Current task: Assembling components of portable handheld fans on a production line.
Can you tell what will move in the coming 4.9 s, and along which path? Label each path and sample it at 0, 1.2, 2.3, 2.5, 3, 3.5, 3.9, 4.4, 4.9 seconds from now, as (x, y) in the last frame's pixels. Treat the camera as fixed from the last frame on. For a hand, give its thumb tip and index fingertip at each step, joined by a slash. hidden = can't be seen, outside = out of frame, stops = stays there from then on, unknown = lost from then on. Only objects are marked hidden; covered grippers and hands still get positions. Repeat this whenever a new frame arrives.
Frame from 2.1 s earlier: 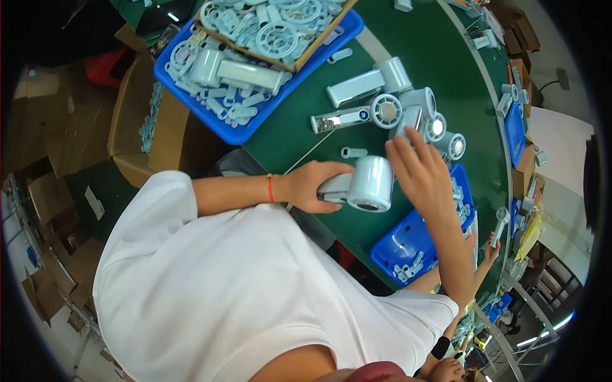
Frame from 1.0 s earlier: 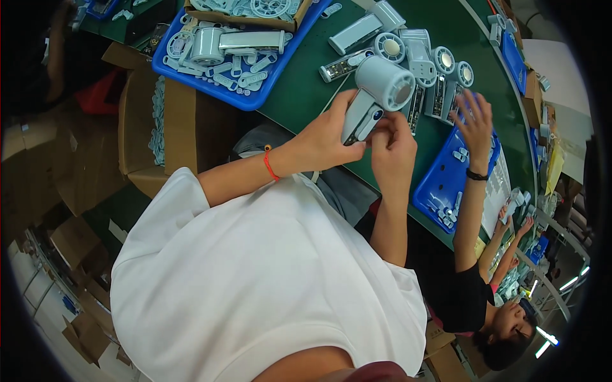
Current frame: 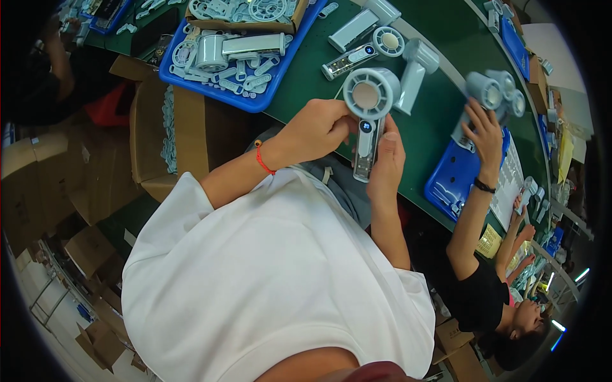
pale blue handheld fan: (369, 117) (390, 114) (384, 116) (387, 118) (391, 117) (390, 117) (392, 116) (385, 106) (367, 116)
pale blue handheld fan: hidden hidden hidden hidden hidden hidden hidden (503, 46) (490, 59)
left hand: (349, 126)/(359, 122) (371, 156)/(372, 109) (376, 156)/(373, 123) (378, 158)/(374, 124) (373, 158)/(375, 113) (369, 153)/(371, 111) (371, 153)/(375, 112) (374, 138)/(371, 100) (360, 143)/(359, 110)
right hand: (392, 133)/(379, 110) (394, 134)/(380, 108) (369, 159)/(364, 111) (368, 155)/(366, 113) (375, 136)/(377, 111) (379, 141)/(377, 123) (386, 143)/(379, 131) (382, 125)/(390, 137) (484, 67)/(493, 68)

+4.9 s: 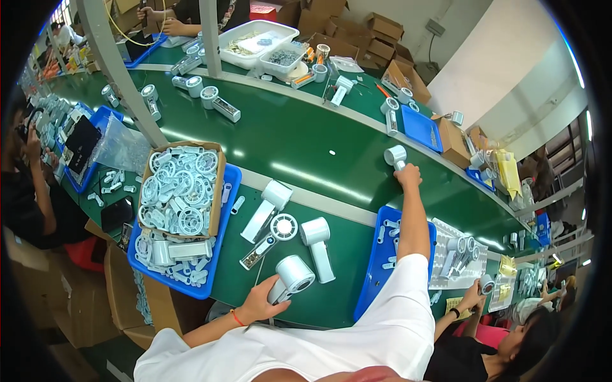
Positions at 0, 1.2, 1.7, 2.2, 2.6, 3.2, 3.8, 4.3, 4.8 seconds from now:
pale blue handheld fan: (290, 280) (318, 299) (318, 298) (316, 292) (312, 297) (348, 305) (310, 278) (306, 277) (313, 269)
pale blue handheld fan: (399, 162) (333, 268) stops
small oval plastic switch cover: hidden (304, 307) hidden hidden hidden (268, 258) stops
small oval plastic switch cover: hidden hidden hidden hidden hidden hidden (395, 257) (327, 302) (314, 292)
left hand: (289, 302)/(282, 278) (306, 315)/(304, 291) (319, 308)/(298, 298) (310, 294)/(298, 290) (315, 306)/(297, 298) (280, 277)/(270, 256) (312, 313)/(311, 291) (310, 312)/(304, 289) (312, 314)/(297, 264)
right hand: (397, 172)/(407, 165) (325, 301)/(341, 266) (323, 291)/(337, 268) (325, 282)/(336, 263) (327, 286)/(333, 266) (380, 287)/(369, 272) (394, 268)/(393, 264) (333, 303)/(333, 295) (315, 296)/(319, 282)

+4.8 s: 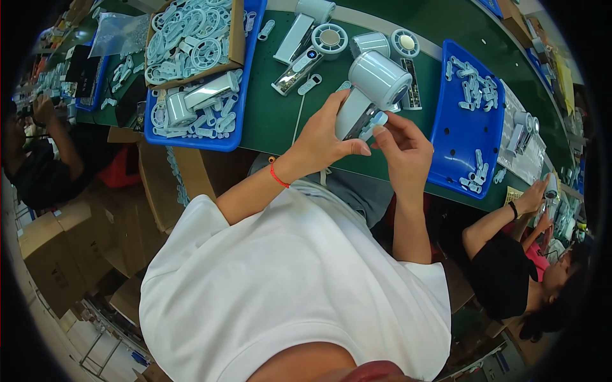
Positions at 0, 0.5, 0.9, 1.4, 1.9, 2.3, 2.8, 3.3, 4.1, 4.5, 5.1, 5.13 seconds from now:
pale blue handheld fan: (370, 94) (373, 97) (382, 109) (385, 108) (410, 153) (372, 138) (370, 137) (371, 139) (469, 81) (499, 31) (517, 59) (517, 59)
left hand: (372, 157)/(349, 91) (365, 141)/(348, 96) (370, 152)/(365, 118) (375, 150)/(369, 122) (350, 138)/(343, 104) (353, 193)/(360, 192) (361, 152)/(377, 131) (363, 154)/(380, 133) (347, 123)/(353, 117) (357, 48)/(364, 35) (426, 2)/(411, 1) outside/(407, 0)
right hand: (376, 129)/(380, 112) (373, 126)/(379, 120) (389, 126)/(382, 100) (385, 124)/(383, 99) (370, 136)/(387, 118) (357, 146)/(374, 124) (373, 161)/(387, 133) (375, 158)/(386, 134) (455, 106)/(451, 85) (493, 37)/(498, 41) (469, 9)/outside (462, 11)/outside

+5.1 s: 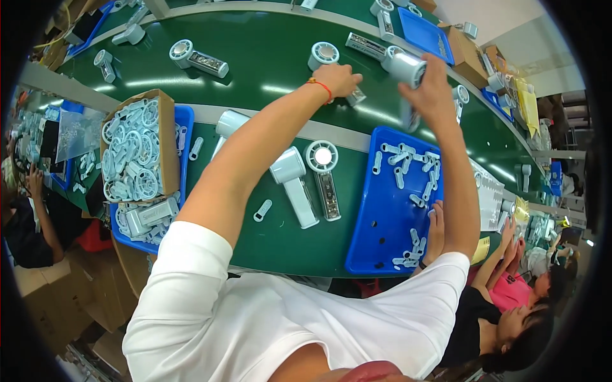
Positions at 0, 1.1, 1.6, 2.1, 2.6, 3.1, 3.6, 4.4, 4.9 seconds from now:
pale blue handheld fan: (409, 84) (344, 183) stops
pale blue handheld fan: (336, 72) (205, 241) (238, 252) (255, 237) (276, 238) (281, 233) (284, 233) (292, 244) (295, 247)
pale blue handheld fan: (373, 50) (276, 235) (277, 214) stops
small oval plastic switch cover: hidden hidden (402, 157) (306, 261) (288, 248) (289, 244) (288, 245) (287, 255) (288, 257)
left hand: (356, 79)/(344, 79) (217, 272)/(219, 222) (244, 262)/(246, 241) (265, 260)/(261, 221) (287, 269)/(267, 218) (286, 260)/(269, 216) (287, 259)/(273, 219) (286, 271)/(285, 234) (286, 266)/(287, 237)
right hand: (400, 88)/(414, 60) (291, 250)/(284, 253) (404, 160)/(408, 154) (305, 264)/(305, 240) (288, 254)/(296, 232) (289, 249)/(294, 231) (288, 246)/(293, 238) (293, 256)/(301, 219) (292, 257)/(303, 217)

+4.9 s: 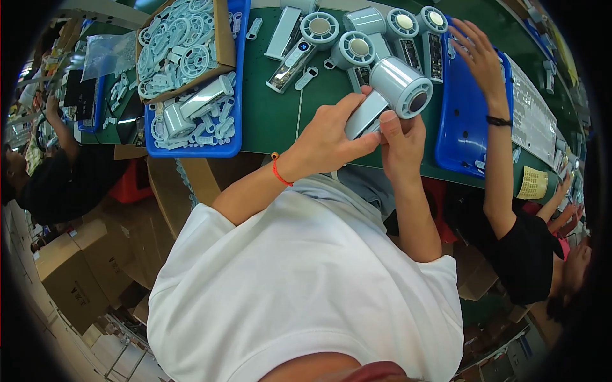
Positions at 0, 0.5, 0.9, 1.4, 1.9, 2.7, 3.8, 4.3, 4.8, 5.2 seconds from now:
pale blue handheld fan: (390, 97) (377, 153) (324, 130) (360, 128) (358, 129) (365, 130) (352, 129) (328, 131) (330, 126) (330, 123)
pale blue handheld fan: outside outside outside outside outside outside outside (488, 24) (407, 37) (407, 37)
left hand: (375, 136)/(370, 105) (316, 155)/(314, 153) (347, 181)/(366, 167) (355, 149)/(367, 127) (354, 147)/(366, 123) (361, 132)/(361, 127) (353, 141)/(363, 125) (315, 137)/(332, 122) (319, 138)/(332, 124) (317, 131)/(332, 116)
right hand: (387, 113)/(386, 82) (342, 147)/(349, 143) (337, 151)/(342, 118) (369, 153)/(375, 123) (369, 149)/(378, 127) (371, 154)/(380, 128) (366, 163)/(372, 128) (493, 38)/(487, 13) (385, 14)/outside outside

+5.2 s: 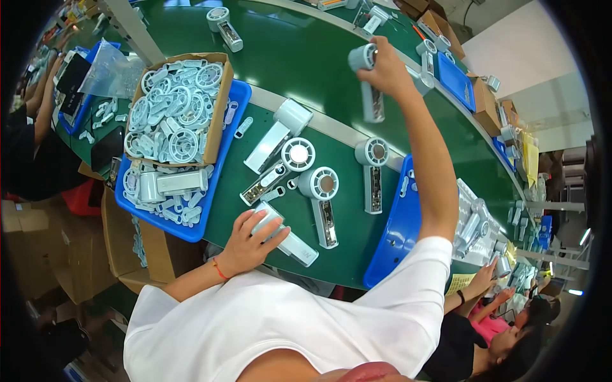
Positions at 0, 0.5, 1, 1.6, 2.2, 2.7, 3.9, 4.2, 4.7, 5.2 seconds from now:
pale blue handheld fan: (283, 235) (286, 239) (286, 230) (292, 224) (319, 232) (312, 230) (297, 247) (300, 247) (303, 248) (308, 242)
pale blue handheld fan: (368, 78) (349, 145) (349, 145) (349, 145) (349, 145) (349, 145) hidden hidden hidden hidden
pale blue handheld fan: (417, 79) (421, 92) (412, 131) (376, 202) stops
left hand: (270, 238)/(286, 231) (272, 243)/(288, 237) (273, 235)/(289, 228) (281, 237)/(297, 234) (304, 262)/(316, 240) (279, 262)/(286, 253) (294, 248)/(301, 241) (297, 247)/(302, 241) (296, 246)/(300, 242) (304, 254)/(314, 249)
right hand: (361, 73)/(371, 45) (408, 86)/(395, 67) (419, 131)/(443, 124) (291, 255)/(308, 225) (294, 262)/(334, 232) (299, 266)/(324, 233) (302, 259)/(311, 246) (307, 260)/(316, 247) (305, 260)/(315, 245) (306, 272)/(325, 249)

